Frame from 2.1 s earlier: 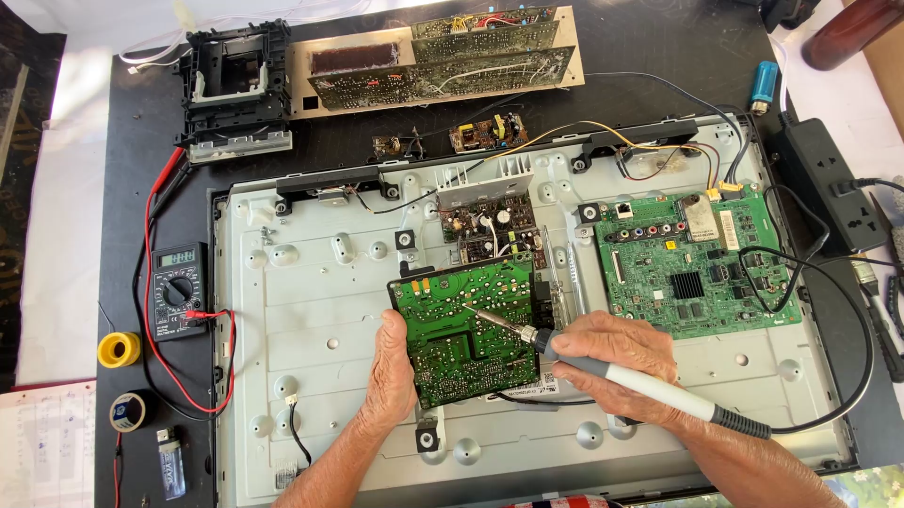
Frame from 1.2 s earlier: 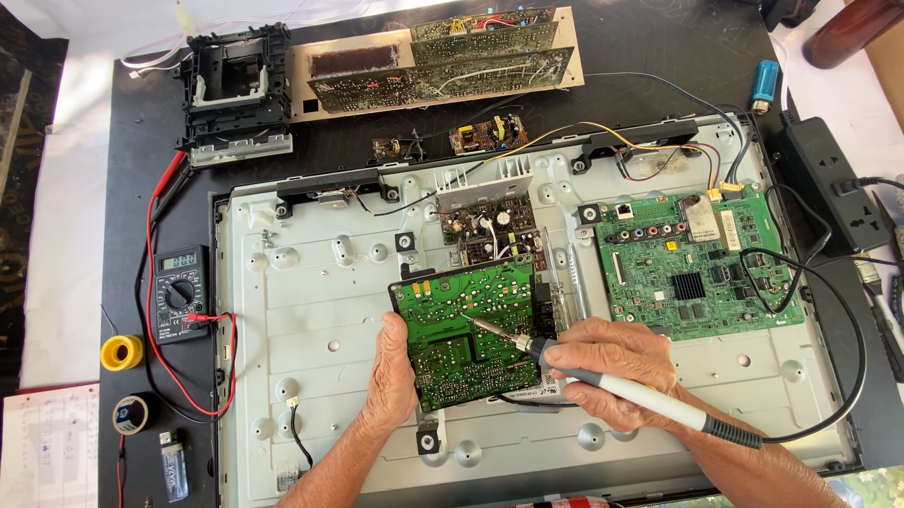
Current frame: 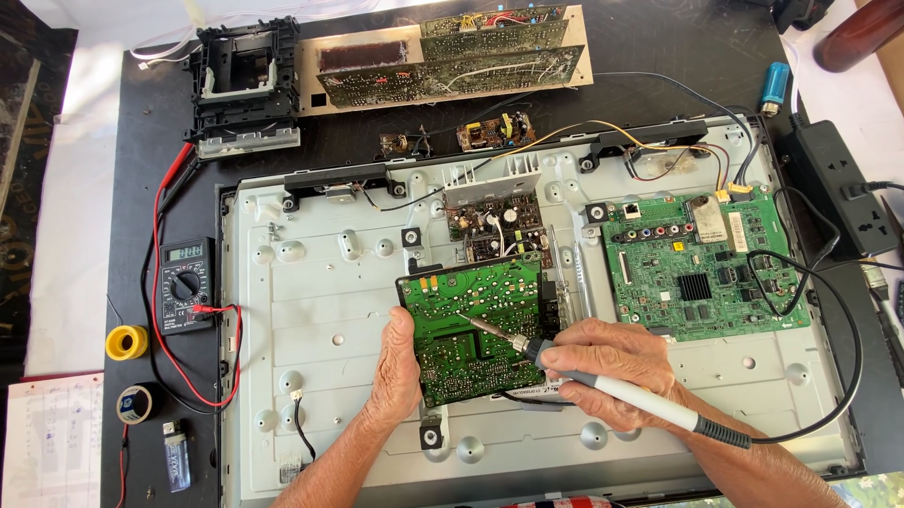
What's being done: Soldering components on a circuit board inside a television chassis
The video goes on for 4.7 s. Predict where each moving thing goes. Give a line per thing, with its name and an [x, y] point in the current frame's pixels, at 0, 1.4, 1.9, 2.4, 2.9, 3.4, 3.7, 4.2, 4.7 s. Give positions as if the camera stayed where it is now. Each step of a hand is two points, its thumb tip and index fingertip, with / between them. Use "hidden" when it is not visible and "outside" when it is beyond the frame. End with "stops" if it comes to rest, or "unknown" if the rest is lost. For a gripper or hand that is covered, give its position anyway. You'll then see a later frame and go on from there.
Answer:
white and grey soldering iron: [606, 384] [588, 385] [597, 380] [600, 383] [605, 377] [619, 376] [654, 363] stops
left hand: [395, 314]/[420, 296] [394, 317]/[401, 310] [395, 315]/[412, 303] [397, 315]/[417, 303] [415, 347]/[397, 309] [414, 358]/[399, 324] [408, 331]/[397, 317] stops
right hand: [564, 387]/[550, 354] [554, 397]/[538, 358] [596, 388]/[547, 358] [547, 382]/[553, 350] [554, 388]/[559, 342] [559, 376]/[562, 347] [588, 360]/[593, 328] stops

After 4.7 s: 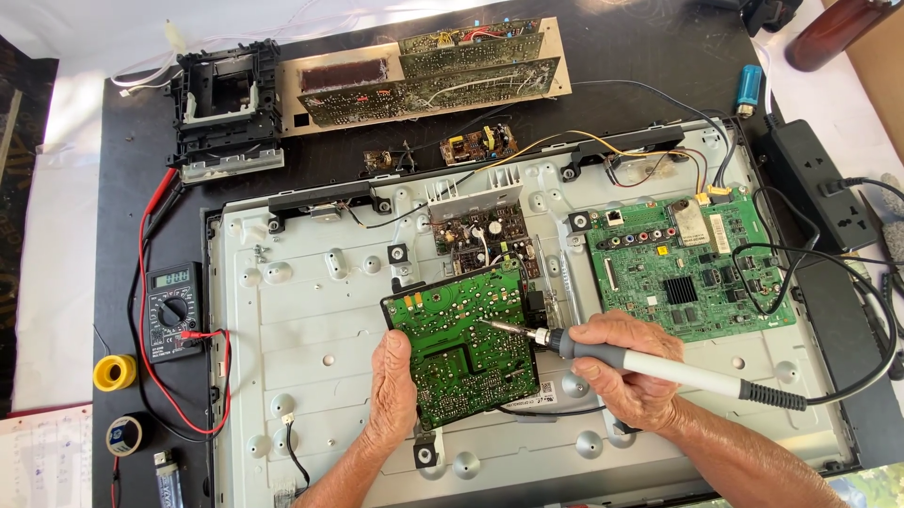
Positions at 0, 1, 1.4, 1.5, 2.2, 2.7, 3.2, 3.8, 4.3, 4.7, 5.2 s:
right hand: [579, 364]/[581, 332] [596, 348]/[588, 324] [592, 348]/[587, 322] [593, 348]/[587, 324] [592, 350]/[588, 324] [591, 348]/[586, 324] [592, 347]/[586, 323] [590, 348]/[585, 325] [588, 353]/[584, 328] stops

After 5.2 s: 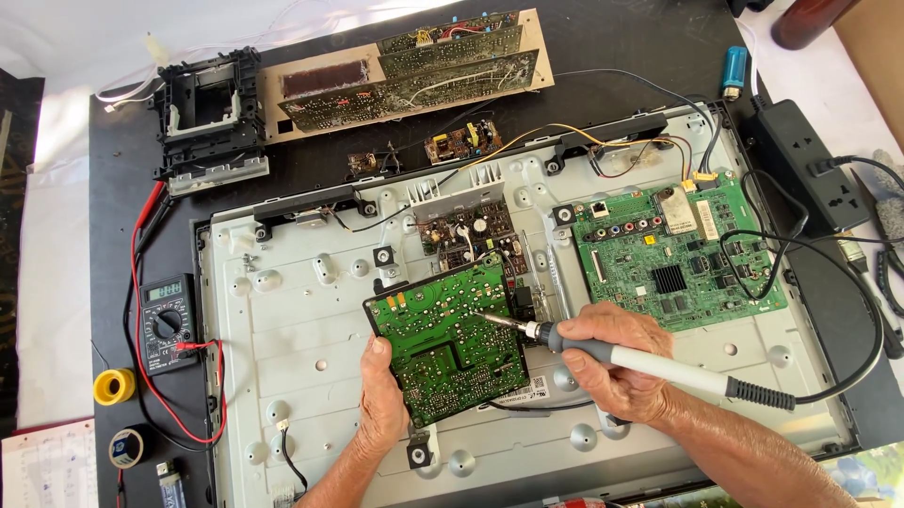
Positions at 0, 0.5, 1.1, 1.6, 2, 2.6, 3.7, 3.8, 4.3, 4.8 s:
white and grey soldering iron: [633, 358] [634, 360] [648, 358] [643, 357] [652, 354] [649, 353] [667, 349] [665, 347] [661, 346] [619, 363]
left hand: [379, 348]/[373, 334] [381, 347]/[378, 324] [382, 345]/[379, 324] [382, 346]/[382, 322] [381, 345]/[390, 322] [383, 346]/[380, 323] [384, 344]/[388, 304] [384, 346]/[379, 314] [383, 344]/[383, 313] [383, 343]/[388, 311]
right hand: [571, 352]/[567, 328] [569, 353]/[567, 327] [579, 349]/[579, 323] [577, 350]/[575, 324] [583, 347]/[583, 320] [583, 345]/[577, 321] [597, 340]/[595, 316] [592, 340]/[590, 316] [590, 338]/[586, 316] [558, 368]/[555, 335]

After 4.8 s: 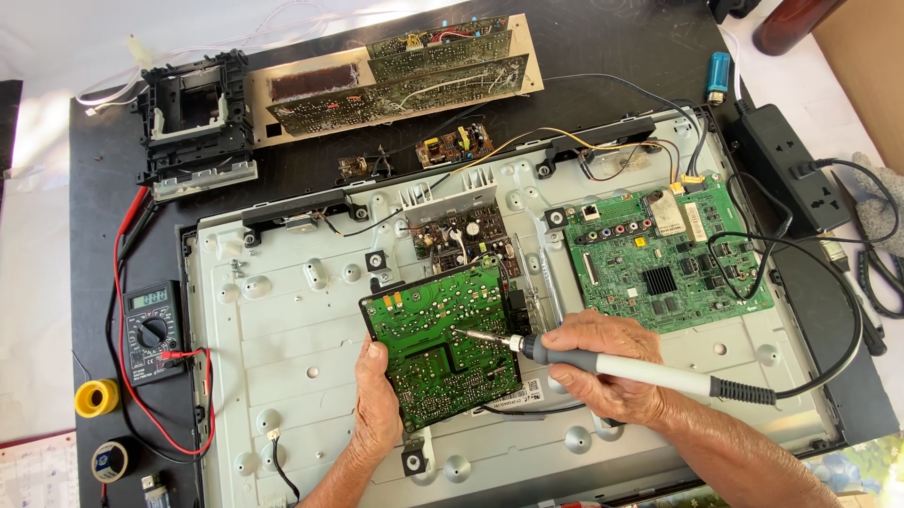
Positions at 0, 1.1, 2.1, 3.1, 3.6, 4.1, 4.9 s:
white and grey soldering iron: [614, 365] [612, 366] [614, 368] [634, 363] [630, 377] [626, 387] [630, 362]
left hand: [376, 348]/[381, 315] [375, 345]/[387, 305] [389, 346]/[393, 310] [369, 344]/[386, 310] [370, 345]/[389, 307] [372, 342]/[396, 300] [373, 343]/[387, 307]
right hand: [555, 371]/[551, 338] [552, 371]/[549, 340] [555, 374]/[552, 343] [579, 369]/[627, 349] [577, 392]/[583, 312] [574, 401]/[569, 373] [575, 364]/[566, 335]

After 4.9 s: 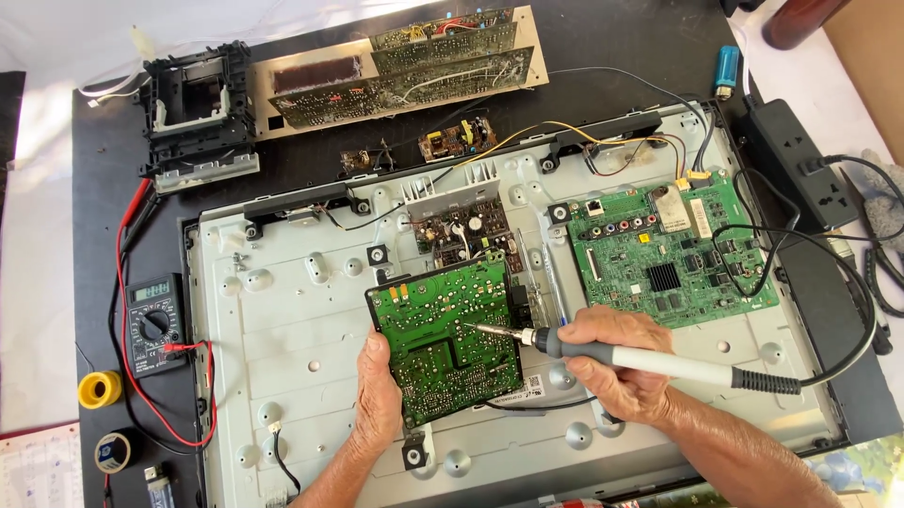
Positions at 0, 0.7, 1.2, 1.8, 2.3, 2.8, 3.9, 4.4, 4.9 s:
white and grey soldering iron: [631, 358] [630, 355] [627, 354] [626, 359] [623, 378] [622, 383] [658, 375] [647, 379] [645, 380]
left hand: [373, 337]/[388, 301] [372, 340]/[375, 315] [374, 339]/[377, 311] [374, 336]/[393, 301] [377, 337]/[393, 300] [381, 341]/[373, 321] [384, 344]/[374, 325] [386, 341]/[382, 319] [386, 340]/[387, 315]
right hand: [575, 360]/[567, 331] [566, 359]/[560, 329] [564, 355]/[561, 326] [559, 359]/[560, 329] [553, 372]/[554, 345] [551, 373]/[551, 346] [586, 363]/[583, 341] [574, 366]/[572, 346] [572, 366]/[571, 346]

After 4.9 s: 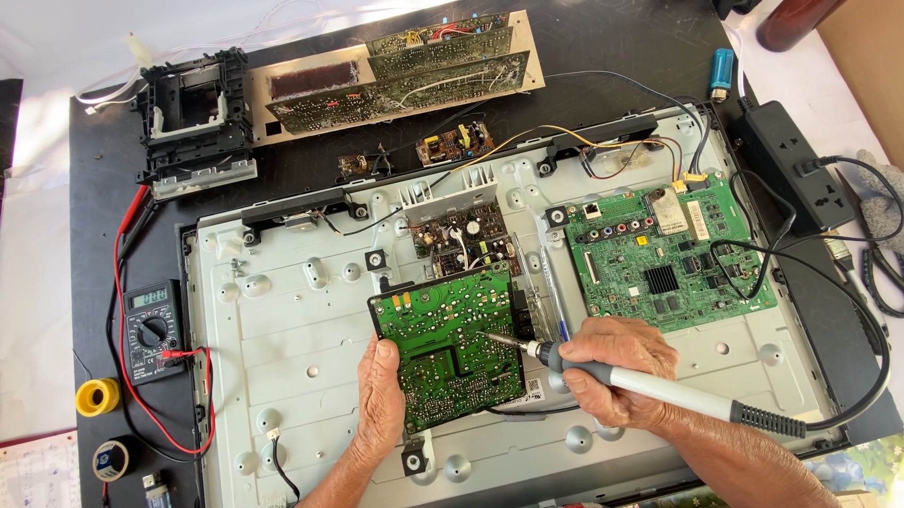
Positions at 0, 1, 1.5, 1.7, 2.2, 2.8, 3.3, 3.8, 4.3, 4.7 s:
white and grey soldering iron: [644, 384] [663, 375] [663, 374] [659, 374] [659, 376] [648, 380] [645, 378] [644, 377] [642, 391] [649, 387]
left hand: [384, 345]/[385, 319] [385, 343]/[395, 309] [387, 341]/[402, 305] [388, 342]/[405, 305] [388, 345]/[385, 321] [387, 343]/[396, 309] [387, 346]/[385, 320] [388, 342]/[402, 307] [385, 345]/[387, 317] [386, 342]/[398, 308]
right hand: [571, 371]/[569, 350] [590, 356]/[586, 341] [591, 356]/[585, 339] [588, 357]/[583, 340] [589, 358]/[584, 343] [574, 368]/[571, 350] [574, 365]/[569, 345] [572, 368]/[568, 345] [565, 376]/[562, 354] [575, 372]/[570, 351]

